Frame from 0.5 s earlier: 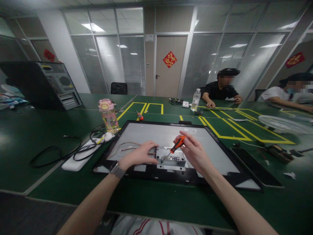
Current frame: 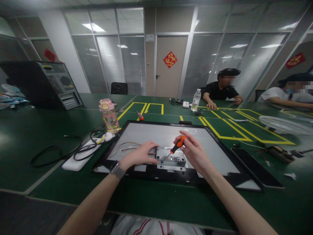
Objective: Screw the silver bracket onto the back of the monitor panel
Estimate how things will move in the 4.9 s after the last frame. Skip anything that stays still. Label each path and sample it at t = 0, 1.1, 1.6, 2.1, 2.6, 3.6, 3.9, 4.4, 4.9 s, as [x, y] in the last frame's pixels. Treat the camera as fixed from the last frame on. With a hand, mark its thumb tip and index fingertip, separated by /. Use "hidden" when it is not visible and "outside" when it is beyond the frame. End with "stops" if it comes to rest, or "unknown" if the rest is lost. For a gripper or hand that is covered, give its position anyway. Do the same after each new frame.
right hand: [185, 140]/[181, 133] [185, 139]/[180, 135] [186, 138]/[181, 134] [185, 137]/[180, 133] [179, 142]/[176, 137] [180, 144]/[175, 135] [177, 145]/[175, 135] [178, 147]/[175, 136] [175, 146]/[171, 137]

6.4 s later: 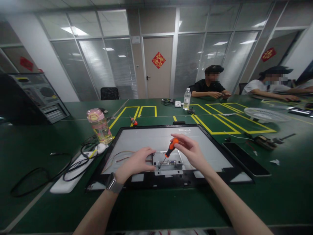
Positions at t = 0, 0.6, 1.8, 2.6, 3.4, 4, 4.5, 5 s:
orange and black screwdriver: [169, 151] [166, 153] [169, 154] [161, 155] [167, 153] stops
right hand: [175, 144]/[171, 138] [173, 147]/[167, 138] [173, 149]/[171, 144] [165, 150]/[159, 146] [174, 144]/[169, 139] [174, 146]/[166, 138] stops

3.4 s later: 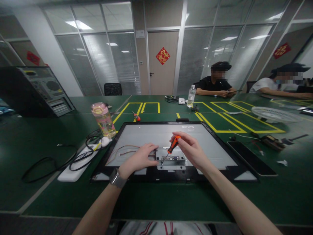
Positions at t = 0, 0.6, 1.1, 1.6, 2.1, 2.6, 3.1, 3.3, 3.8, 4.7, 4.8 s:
right hand: [179, 140]/[174, 134] [179, 141]/[171, 134] [179, 141]/[172, 132] [177, 142]/[172, 132] [177, 144]/[172, 134] [175, 144]/[173, 134] [177, 144]/[173, 135] [178, 144]/[173, 132] [176, 144]/[173, 132] [176, 146]/[174, 144] [177, 144]/[172, 142]

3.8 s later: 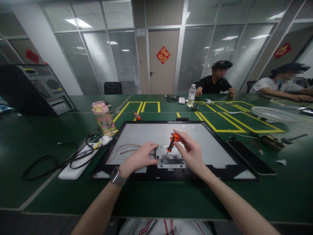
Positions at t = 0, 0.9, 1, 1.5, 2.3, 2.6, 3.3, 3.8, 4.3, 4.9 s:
right hand: [177, 143]/[174, 131] [177, 144]/[175, 143] [178, 143]/[173, 140] [179, 141]/[176, 138] [178, 140]/[173, 133] [178, 141]/[173, 136] [179, 140]/[174, 135] [179, 138]/[173, 131] [178, 142]/[173, 133] [182, 140]/[174, 133]

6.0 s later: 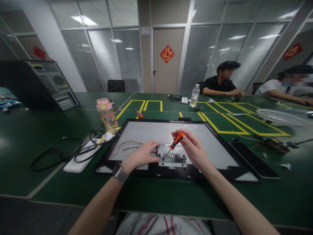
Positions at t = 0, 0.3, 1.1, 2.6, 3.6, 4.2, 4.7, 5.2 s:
orange and black screwdriver: [174, 145] [174, 145] [174, 146] [187, 141] [186, 144] [185, 144] [189, 145] [189, 145]
right hand: [183, 137]/[177, 133] [182, 138]/[177, 132] [180, 138]/[177, 133] [187, 133]/[189, 125] [188, 134]/[184, 132] [191, 133]/[185, 131] [194, 130]/[192, 138] [194, 131]/[191, 137]

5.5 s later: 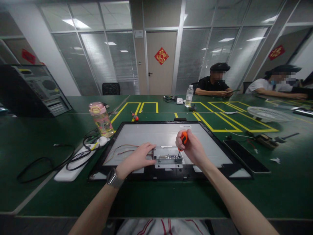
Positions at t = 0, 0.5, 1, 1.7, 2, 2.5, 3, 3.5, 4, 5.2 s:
right hand: [188, 129]/[181, 137] [188, 129]/[181, 137] [188, 129]/[181, 140] [188, 131]/[183, 137] [186, 131]/[183, 138] [186, 131]/[184, 139] [188, 131]/[184, 137] [187, 130]/[184, 133] [189, 132]/[188, 138] [185, 136]/[179, 132]

